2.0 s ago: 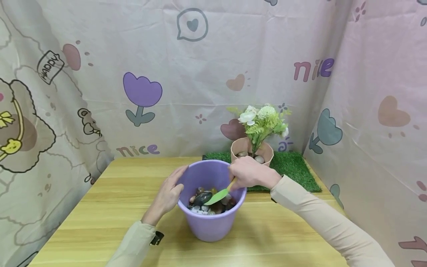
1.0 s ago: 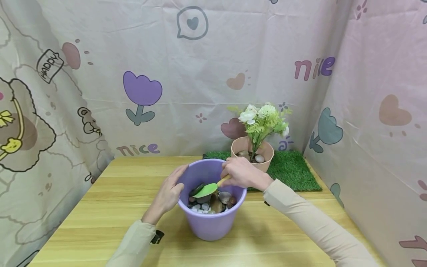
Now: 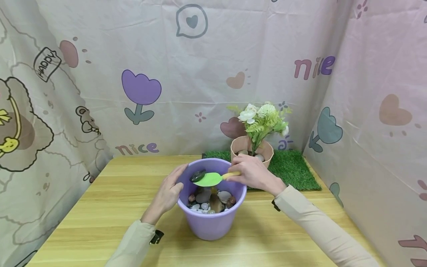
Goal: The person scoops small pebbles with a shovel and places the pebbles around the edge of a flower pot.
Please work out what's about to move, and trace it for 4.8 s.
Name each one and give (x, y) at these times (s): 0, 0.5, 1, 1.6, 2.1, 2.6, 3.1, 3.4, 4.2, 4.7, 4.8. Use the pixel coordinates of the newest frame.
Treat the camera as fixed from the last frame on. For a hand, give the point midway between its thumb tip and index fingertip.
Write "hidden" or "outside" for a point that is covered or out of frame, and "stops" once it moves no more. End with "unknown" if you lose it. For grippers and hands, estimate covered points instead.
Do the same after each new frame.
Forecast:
green shovel with wooden handle: (218, 178) (218, 176) (218, 176) (217, 175) (217, 175) (218, 174) (228, 172) (237, 167) (260, 151) stops
dark oval pebble: (198, 177) (198, 173) (198, 173) (198, 171) (198, 173) (198, 169) (208, 167) (217, 162) (243, 146) stops
right hand: (224, 180) (224, 179) (222, 178) (222, 177) (221, 177) (224, 177) (235, 175) (245, 170) (267, 153) (264, 153) (264, 154)

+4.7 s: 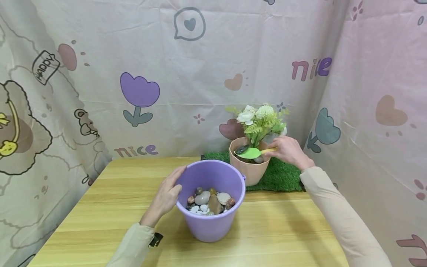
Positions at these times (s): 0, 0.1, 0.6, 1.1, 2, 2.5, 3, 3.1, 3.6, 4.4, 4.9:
green shovel with wooden handle: (257, 153) (257, 153) (256, 152) (256, 149) (239, 160) (224, 176) (217, 187) (215, 190) (208, 194) (203, 194) (210, 187)
small round pink pebble: (191, 200) (191, 200) (191, 200) (191, 200) (191, 200) (191, 200) (191, 200) (191, 200) (191, 200) (192, 198) (199, 188)
right hand: (262, 154) (262, 155) (261, 154) (260, 151) (246, 162) (231, 177) (222, 187) (220, 189) (210, 194) (206, 189) (214, 184)

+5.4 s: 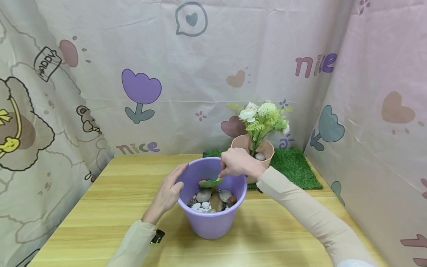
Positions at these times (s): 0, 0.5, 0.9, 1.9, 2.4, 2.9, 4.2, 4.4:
green shovel with wooden handle: (216, 182) (218, 180) (217, 176) (216, 172) (218, 172) (223, 172) (242, 163) (251, 157)
small round pink pebble: (202, 182) (202, 181) (196, 178) (191, 172) (194, 172) (201, 170) (221, 157) (229, 150)
small brown oval pebble: (208, 181) (209, 179) (203, 176) (198, 170) (203, 173) (209, 172) (229, 160) (237, 154)
right hand: (219, 178) (220, 178) (220, 176) (221, 171) (224, 172) (229, 173) (251, 166) (259, 160)

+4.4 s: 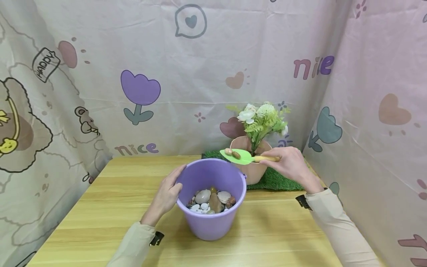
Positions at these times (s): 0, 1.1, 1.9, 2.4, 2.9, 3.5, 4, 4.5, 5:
green shovel with wooden handle: (250, 158) (257, 151) (255, 150) (248, 149) (232, 162) (219, 186) (219, 191) (218, 194) (215, 194)
small round pink pebble: (228, 151) (244, 146) hidden hidden hidden hidden hidden hidden hidden
small brown oval pebble: (236, 155) (249, 149) hidden hidden hidden hidden hidden hidden hidden
right hand: (258, 161) (261, 157) (257, 154) (254, 154) (239, 167) (226, 185) (225, 190) (224, 191) (219, 190)

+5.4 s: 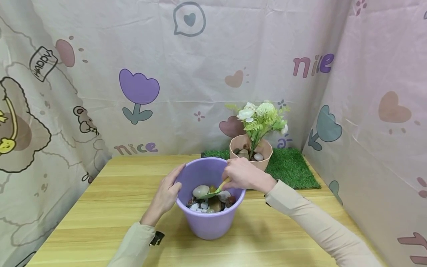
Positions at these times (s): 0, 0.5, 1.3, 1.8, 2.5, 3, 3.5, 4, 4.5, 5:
green shovel with wooden handle: (216, 192) (215, 188) (215, 180) (217, 175) (216, 174) (217, 174) (221, 173) (238, 166) (258, 157) (266, 154)
large pale gray oval pebble: (201, 191) (203, 187) (197, 180) (197, 173) (196, 170) (196, 172) (199, 171) (217, 162) (237, 152) (246, 149)
right hand: (219, 190) (219, 187) (218, 180) (222, 175) (221, 174) (222, 174) (227, 173) (246, 166) (266, 158) (274, 154)

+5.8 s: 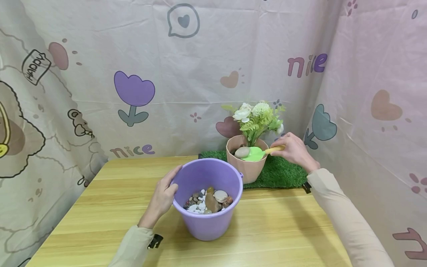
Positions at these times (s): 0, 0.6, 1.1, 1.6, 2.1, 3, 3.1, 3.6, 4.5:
green shovel with wooden handle: (260, 154) (258, 152) (260, 149) (260, 146) (256, 149) (235, 158) (232, 162) (222, 185) (227, 197)
right hand: (268, 152) (263, 151) (266, 147) (267, 146) (263, 149) (243, 162) (240, 165) (232, 188) (227, 188)

